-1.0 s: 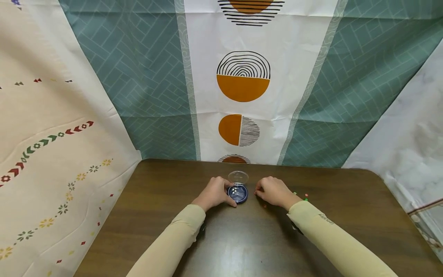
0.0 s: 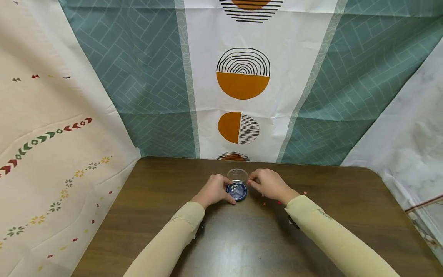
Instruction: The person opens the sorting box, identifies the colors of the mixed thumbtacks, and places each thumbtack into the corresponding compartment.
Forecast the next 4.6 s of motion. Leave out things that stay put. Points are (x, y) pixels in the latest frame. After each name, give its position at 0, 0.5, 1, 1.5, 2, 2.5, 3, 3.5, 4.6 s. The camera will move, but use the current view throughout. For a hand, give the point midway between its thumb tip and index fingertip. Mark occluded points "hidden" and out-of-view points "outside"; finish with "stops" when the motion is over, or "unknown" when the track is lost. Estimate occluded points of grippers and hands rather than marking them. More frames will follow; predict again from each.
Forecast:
light pink thumbtack: (247, 183) (241, 186) (241, 186) (241, 187) stops
right hand: (247, 184) (240, 188) (239, 188) (240, 188) (255, 185) (261, 196) stops

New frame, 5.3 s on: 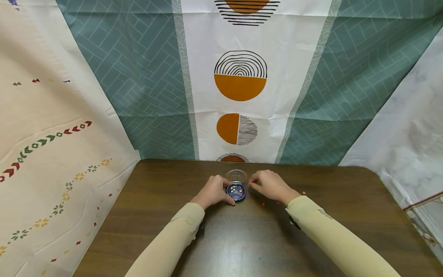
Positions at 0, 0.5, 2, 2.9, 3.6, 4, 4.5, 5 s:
peach thumbtack: (248, 185) (241, 185) stops
peach thumbtack: (263, 205) (263, 205) (263, 205) (263, 205) (264, 204) (264, 203) (257, 192) (245, 186)
right hand: (248, 186) (239, 187) (240, 186) (263, 200) (262, 206) (262, 205) (256, 194) (244, 188)

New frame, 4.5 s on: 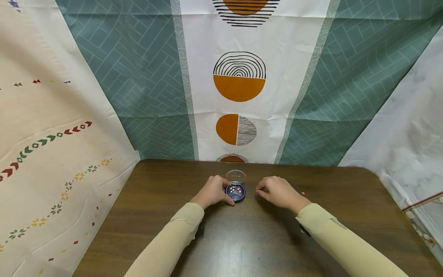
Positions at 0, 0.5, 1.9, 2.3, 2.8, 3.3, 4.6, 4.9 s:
peach thumbtack: (256, 192) (245, 187) (240, 192) stops
right hand: (255, 194) (243, 188) (239, 192) (250, 185) (272, 186) (278, 202) stops

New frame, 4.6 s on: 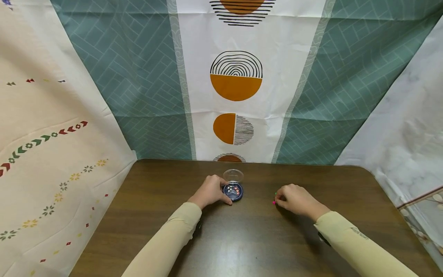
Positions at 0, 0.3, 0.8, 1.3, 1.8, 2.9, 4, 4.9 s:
hot pink thumbtack: (274, 202) (273, 203) (272, 203) (276, 186) (267, 178) (238, 186) (236, 189) (236, 192)
right hand: (275, 204) (273, 202) (272, 204) (275, 189) (264, 179) (236, 188) (235, 190) (263, 180)

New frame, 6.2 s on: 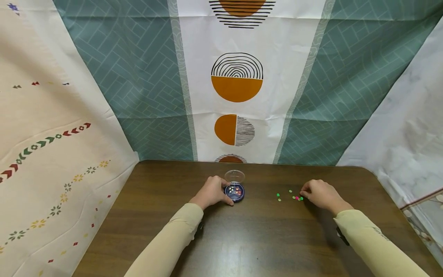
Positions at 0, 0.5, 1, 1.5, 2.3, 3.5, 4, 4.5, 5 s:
peach thumbtack: (301, 193) (300, 193) (286, 181) (265, 174) (243, 182) (238, 188) stops
right hand: (300, 196) (299, 195) (285, 183) (265, 176) (241, 184) (236, 189) (238, 188) (262, 180) (286, 186)

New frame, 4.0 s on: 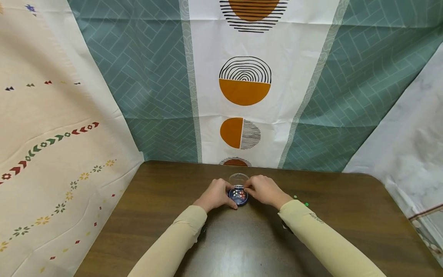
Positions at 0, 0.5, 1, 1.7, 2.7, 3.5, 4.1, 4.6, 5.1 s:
hot pink thumbtack: (303, 204) (303, 204) (303, 204) (302, 203) (300, 195) (271, 181) (253, 184) (245, 190) (244, 191)
right hand: (243, 191) (267, 184) (292, 191) (301, 204) (299, 197) (270, 183) (251, 186) (243, 192) (242, 193)

